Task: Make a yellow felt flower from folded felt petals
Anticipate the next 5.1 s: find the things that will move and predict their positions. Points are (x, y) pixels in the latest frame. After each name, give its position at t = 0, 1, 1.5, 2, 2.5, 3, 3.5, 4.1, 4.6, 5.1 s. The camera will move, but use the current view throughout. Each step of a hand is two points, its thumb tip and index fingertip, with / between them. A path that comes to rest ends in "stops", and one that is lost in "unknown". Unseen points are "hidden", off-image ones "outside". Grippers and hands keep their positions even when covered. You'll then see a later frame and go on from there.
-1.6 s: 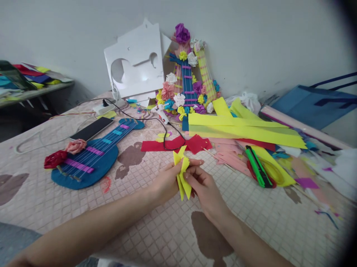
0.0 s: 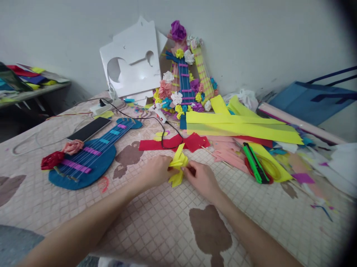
bunch of folded yellow felt petals: (178, 165) (182, 160) (182, 160) (180, 159) (175, 154) (157, 138) (155, 135) (156, 136) (157, 137) (160, 139)
single yellow felt strip: hidden (177, 175) (176, 178) (175, 179) (175, 177) (176, 167) (176, 166) (174, 177) (174, 170) (185, 171)
left hand: (175, 170)/(169, 170) (185, 165)/(181, 165) (186, 166)/(181, 169) (188, 169)/(183, 172) (182, 159)/(180, 162) (165, 141)/(160, 144) (164, 139)/(157, 142) (164, 140)/(158, 142) (165, 140)/(159, 143) (168, 144)/(164, 147)
right hand: (184, 169)/(187, 175) (193, 160)/(196, 157) (191, 161)/(195, 156) (188, 162)/(189, 164) (189, 165)/(183, 156) (180, 153)/(175, 154) (180, 148)/(180, 152) (178, 166)/(173, 170) (183, 167)/(182, 170) (194, 165)/(188, 164)

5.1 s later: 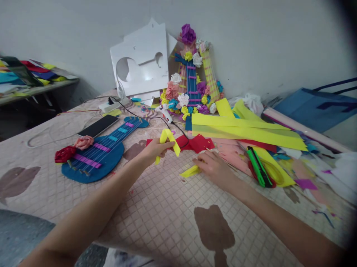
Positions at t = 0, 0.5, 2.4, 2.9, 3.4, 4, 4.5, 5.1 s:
bunch of folded yellow felt petals: (168, 139) (169, 139) (228, 152) (228, 152) (204, 151) (184, 155) (188, 162) (187, 163)
single yellow felt strip: (190, 171) (190, 175) (244, 162) hidden hidden (230, 161) stops
green utility knife: (259, 166) (259, 166) (258, 161) (240, 161) (241, 166) stops
left hand: (176, 144)/(172, 147) (176, 143)/(171, 146) (235, 161)/(229, 160) (236, 160)/(229, 160) (214, 160)/(205, 161) (187, 162)/(185, 154) (183, 164)/(182, 164) (183, 164)/(181, 164)
right hand: (200, 166)/(193, 164) (200, 172)/(196, 172) (255, 166)/(259, 160) (245, 167)/(246, 161) (218, 160)/(217, 168) (205, 167)/(203, 169) (205, 174)/(201, 168) (201, 175)/(196, 161)

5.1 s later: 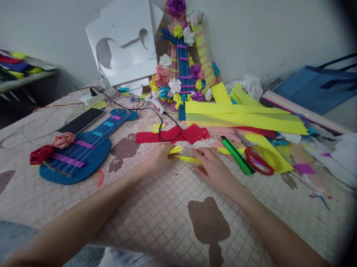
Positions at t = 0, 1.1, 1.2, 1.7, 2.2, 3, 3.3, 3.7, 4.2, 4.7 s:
bunch of folded yellow felt petals: (180, 155) (167, 152) (170, 153) (181, 160) (183, 162) (187, 155) stops
left hand: (176, 157)/(174, 156) (176, 143)/(183, 145) (176, 146)/(184, 147) (185, 153)/(193, 151) (189, 152)/(197, 154) (189, 154)/(183, 156) (188, 154)/(182, 155) (187, 154)/(180, 150) (189, 155)/(183, 152) (188, 154)/(184, 152)
right hand: (195, 167)/(189, 153) (195, 151)/(194, 155) (193, 152)/(193, 154) (184, 161)/(185, 163) (184, 162)/(184, 163) (191, 153)/(189, 158) (191, 154)/(190, 156) (193, 153)/(195, 155) (188, 155)/(191, 157) (191, 153)/(191, 152)

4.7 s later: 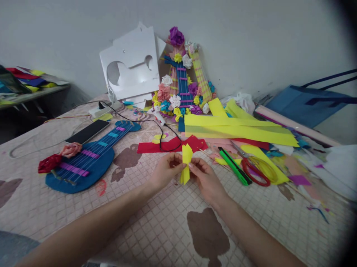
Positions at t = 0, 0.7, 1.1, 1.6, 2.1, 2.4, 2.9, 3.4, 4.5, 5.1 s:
bunch of folded yellow felt petals: (186, 164) (188, 170) (186, 170) (186, 170) (186, 171) (181, 170) (182, 169) (179, 168) (176, 165) (183, 168)
left hand: (187, 164)/(183, 162) (178, 172)/(184, 172) (179, 172)/(184, 171) (179, 172)/(183, 172) (179, 173)/(182, 172) (179, 171)/(182, 171) (173, 169)/(178, 170) (176, 172)/(181, 166) (171, 168)/(177, 166) (181, 169)/(184, 168)
right hand: (190, 164)/(190, 163) (207, 155)/(195, 154) (205, 155)/(192, 153) (203, 154)/(189, 153) (201, 155)/(187, 155) (184, 167)/(183, 162) (192, 169)/(190, 171) (192, 169)/(190, 171) (188, 168)/(185, 171) (188, 169)/(185, 171)

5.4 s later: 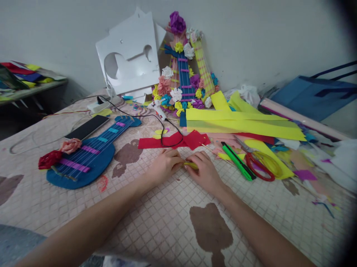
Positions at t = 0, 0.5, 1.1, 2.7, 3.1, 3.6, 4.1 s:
bunch of folded yellow felt petals: (189, 165) (190, 164) (187, 163) (190, 158) (191, 158) (189, 155) (188, 154)
left hand: (183, 164)/(184, 165) (180, 164)/(182, 165) (179, 164)/(182, 165) (182, 160)/(182, 162) (183, 160)/(182, 162) (182, 159)/(180, 160) (181, 157)/(179, 159)
right hand: (188, 165)/(187, 164) (190, 167)/(188, 161) (191, 164)/(190, 166) (250, 149)/(256, 149) (250, 149)/(255, 150) (251, 139)/(250, 137) unknown

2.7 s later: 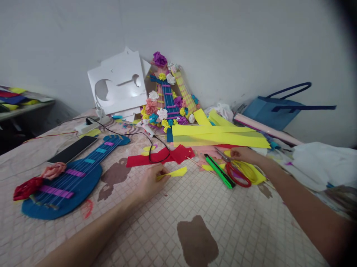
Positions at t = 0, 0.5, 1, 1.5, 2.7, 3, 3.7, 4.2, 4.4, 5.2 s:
bunch of folded yellow felt petals: (176, 173) (176, 172) (175, 170) (174, 169) (169, 165) (175, 170) (176, 170) (161, 163) (161, 163) (169, 172)
left hand: (169, 175)/(169, 177) (169, 175)/(168, 177) (168, 174)/(167, 175) (167, 173)/(166, 174) (166, 171)/(163, 173) (169, 176)/(167, 178) (170, 176)/(169, 178) (163, 166)/(160, 169) (163, 165)/(160, 167) (169, 179)/(170, 177)
right hand: (229, 159)/(234, 159) (230, 158)/(234, 159) (230, 149)/(229, 148) unknown

